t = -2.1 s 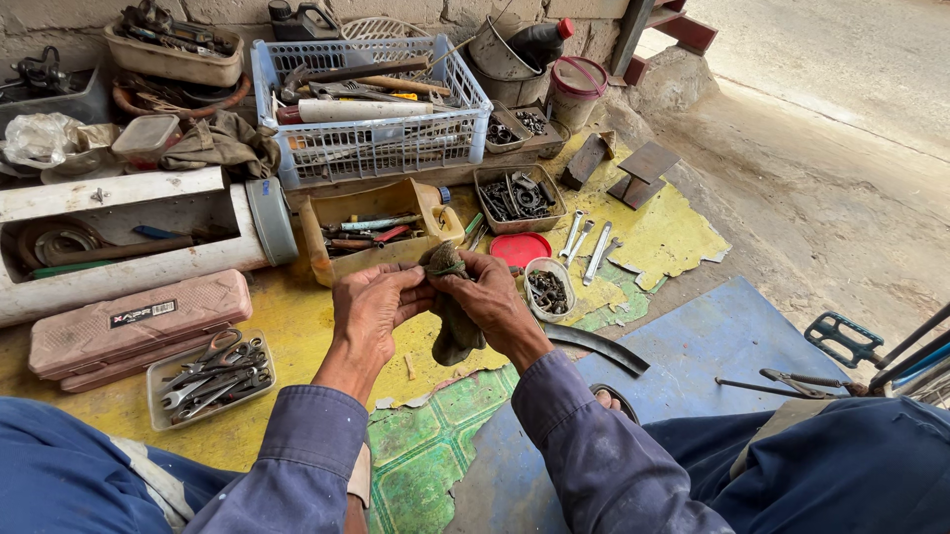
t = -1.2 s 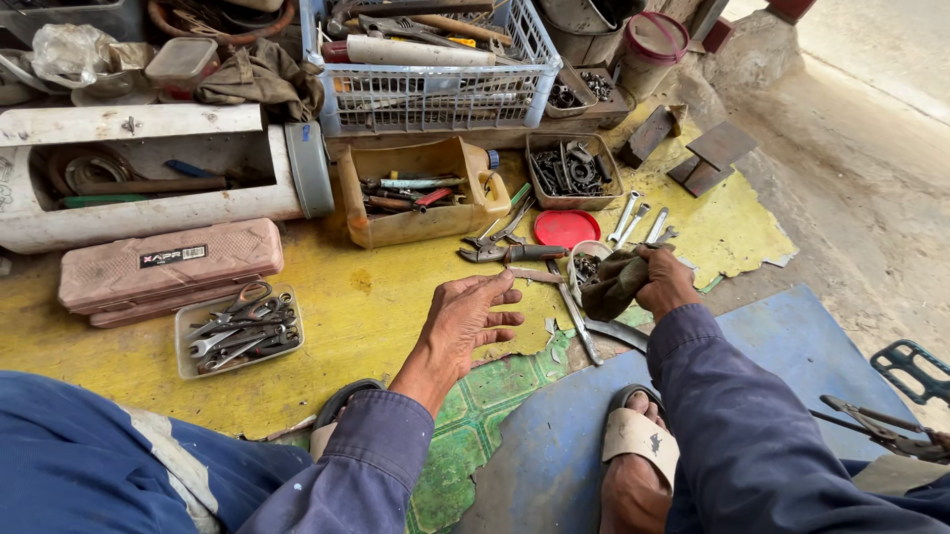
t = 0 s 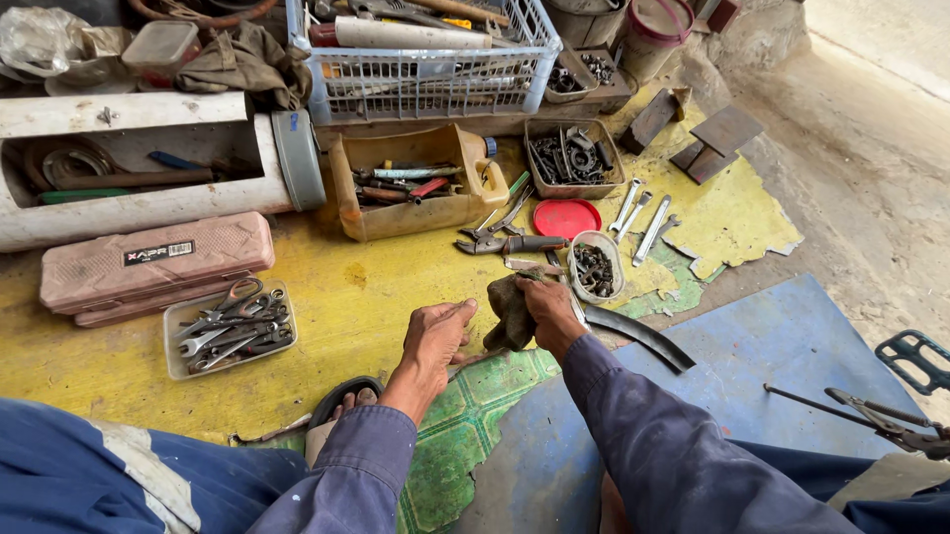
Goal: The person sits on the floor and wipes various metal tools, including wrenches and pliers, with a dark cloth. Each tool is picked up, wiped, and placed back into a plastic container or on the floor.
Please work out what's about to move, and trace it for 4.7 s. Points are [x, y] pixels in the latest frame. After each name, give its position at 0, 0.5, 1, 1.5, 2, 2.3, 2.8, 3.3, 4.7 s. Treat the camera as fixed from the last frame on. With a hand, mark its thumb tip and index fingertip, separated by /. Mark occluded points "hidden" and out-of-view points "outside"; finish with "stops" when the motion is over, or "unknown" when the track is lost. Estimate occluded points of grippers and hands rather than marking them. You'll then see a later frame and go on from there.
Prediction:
dark cloth: [511, 311] [561, 363] [562, 367] [522, 333] [478, 357] [479, 376] [520, 321] [544, 319] [549, 318]
long flat silver tool: [595, 344] [595, 344] [563, 288] [536, 310] [454, 419] [456, 429] [514, 452] outside outside
left hand: [473, 302]/[473, 313] [478, 314]/[479, 321] [480, 319]/[480, 327] [488, 309]/[490, 315] [453, 277]/[462, 289] [453, 299]/[453, 303] [473, 314]/[476, 317] [520, 336]/[521, 340] [523, 330]/[526, 339]
right hand: [520, 275]/[517, 284] [573, 332]/[582, 342] [561, 341]/[578, 350] [530, 307]/[521, 309] [466, 322]/[463, 328] [457, 342]/[455, 342] [532, 280]/[516, 286] [545, 266]/[544, 270] [550, 262]/[543, 271]

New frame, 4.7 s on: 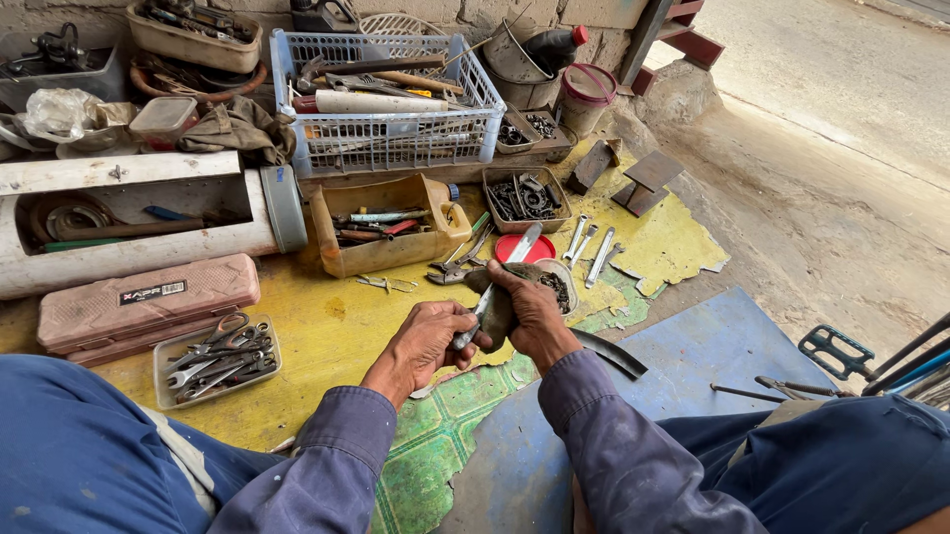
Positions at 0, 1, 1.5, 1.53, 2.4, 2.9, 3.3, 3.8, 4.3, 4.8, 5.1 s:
dark cloth: [497, 309] [449, 357] [439, 359] [438, 360] [450, 339] [459, 334] [460, 316] [489, 322] [521, 338] [576, 315] [594, 311]
long flat silver tool: [494, 289] [421, 285] [373, 277] [372, 276] [435, 265] [444, 262] [449, 238] [465, 247] [503, 250] [551, 232] [546, 244]
left hand: [474, 314]/[478, 323] [430, 287]/[432, 301] [377, 276]/[383, 277] [378, 276]/[384, 277] [427, 277]/[439, 280] [446, 279]/[454, 286] [454, 261]/[458, 266] [459, 277]/[466, 284] [403, 259]/[394, 250] [377, 257]/[368, 226] [375, 246]/[377, 240]
right hand: [493, 261]/[491, 271] [431, 315]/[432, 319] [419, 315]/[420, 322] [419, 315]/[420, 322] [436, 298]/[427, 302] [454, 283]/[444, 292] [458, 272]/[452, 279] [480, 293]/[485, 309] [523, 308]/[531, 320] [585, 278]/[592, 295] [602, 274]/[610, 290]

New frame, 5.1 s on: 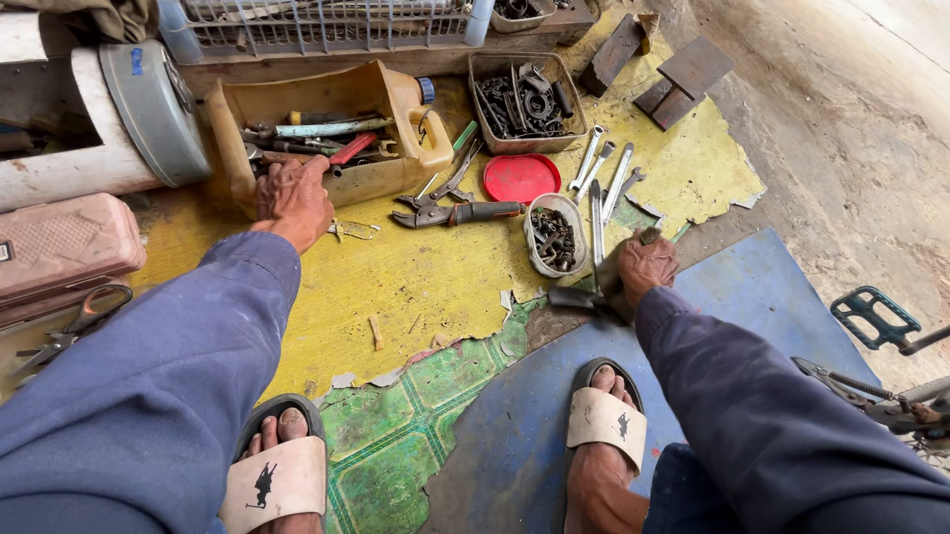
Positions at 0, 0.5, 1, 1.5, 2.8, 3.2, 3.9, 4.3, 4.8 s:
dark cloth: [616, 279] [556, 239] [399, 308] [456, 303] [547, 323] [555, 327] [497, 296] [492, 298] [506, 343]
yellow cut-open jug of tools: [328, 139] [337, 179] [358, 255] [353, 264] [360, 256] [363, 255] [358, 255] [358, 257] [391, 286]
red-handled tool: [352, 148] [352, 148] [387, 181] [442, 232] [497, 359] stops
small clear tub of bolts: [554, 236] [554, 236] [554, 236] [554, 236] [555, 240] [576, 245] [587, 253] stops
left hand: [323, 190]/[325, 180] [340, 248]/[350, 228] [360, 331]/[362, 292] [364, 330]/[351, 306] [363, 332]/[352, 302] [366, 332]/[355, 299] [277, 265]/[221, 256] [235, 264]/[272, 303] [263, 266]/[288, 299]
right hand: [633, 233]/[638, 252] [568, 182]/[563, 199] [368, 256]/[382, 274] [437, 256]/[440, 262] [534, 282]/[554, 281] [560, 285]/[575, 276] [481, 225]/[487, 252] [469, 227]/[472, 244] [507, 266]/[501, 298]

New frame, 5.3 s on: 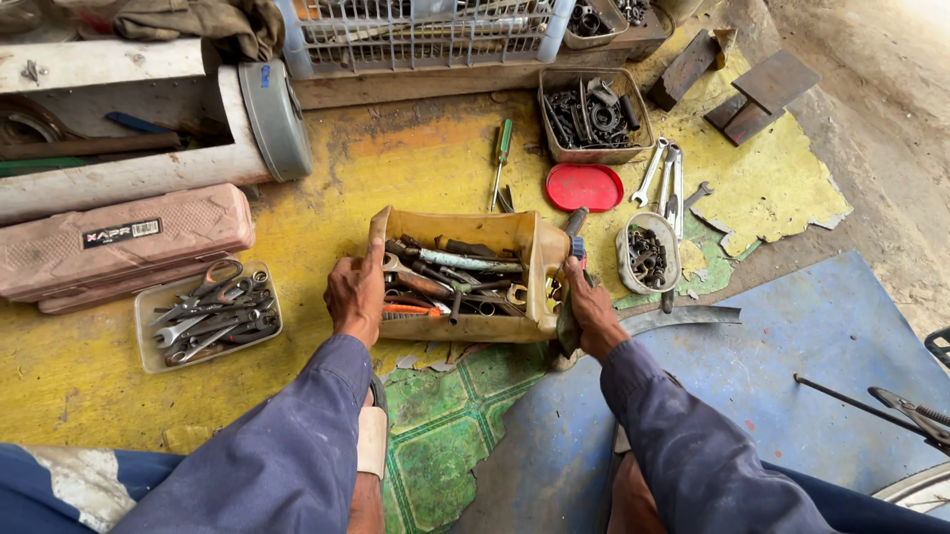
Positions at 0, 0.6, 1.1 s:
dark cloth: [566, 329] [573, 339] [604, 323]
yellow cut-open jug of tools: [465, 276] [457, 277] [487, 255]
left hand: [377, 239]/[373, 270] [353, 216]/[375, 236] [363, 189]/[385, 233]
right hand: [571, 258]/[559, 278] [573, 261]/[561, 272] [629, 248]/[611, 274]

